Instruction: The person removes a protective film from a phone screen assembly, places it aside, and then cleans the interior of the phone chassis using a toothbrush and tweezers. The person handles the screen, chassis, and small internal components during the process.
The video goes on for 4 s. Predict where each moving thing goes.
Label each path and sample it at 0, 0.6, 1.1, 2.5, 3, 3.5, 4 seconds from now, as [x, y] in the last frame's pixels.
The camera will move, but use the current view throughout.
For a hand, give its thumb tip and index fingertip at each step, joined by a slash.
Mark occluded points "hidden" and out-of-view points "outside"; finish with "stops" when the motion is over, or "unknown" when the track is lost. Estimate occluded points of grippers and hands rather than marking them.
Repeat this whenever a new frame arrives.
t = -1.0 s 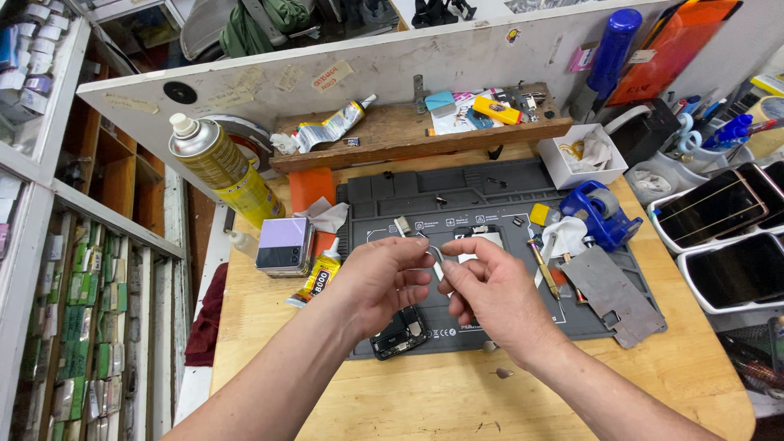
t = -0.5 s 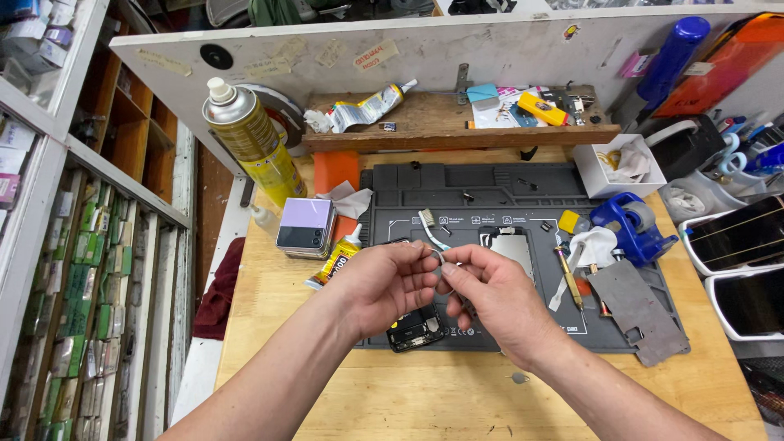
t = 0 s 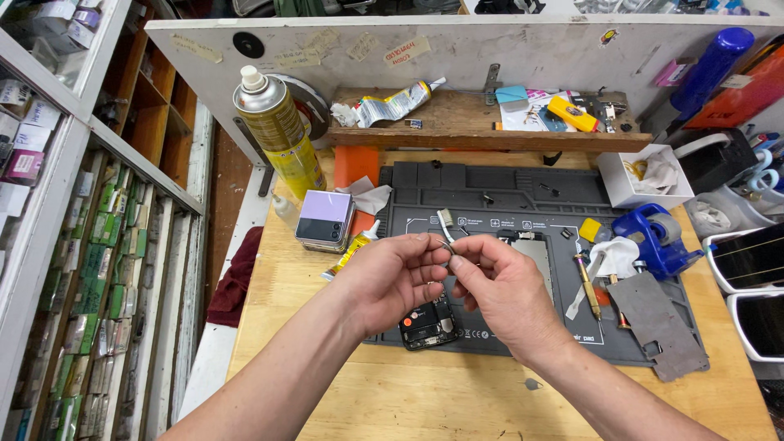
left hand: [426, 236]/[438, 244] [401, 290]/[376, 248] [400, 293]/[381, 244] stops

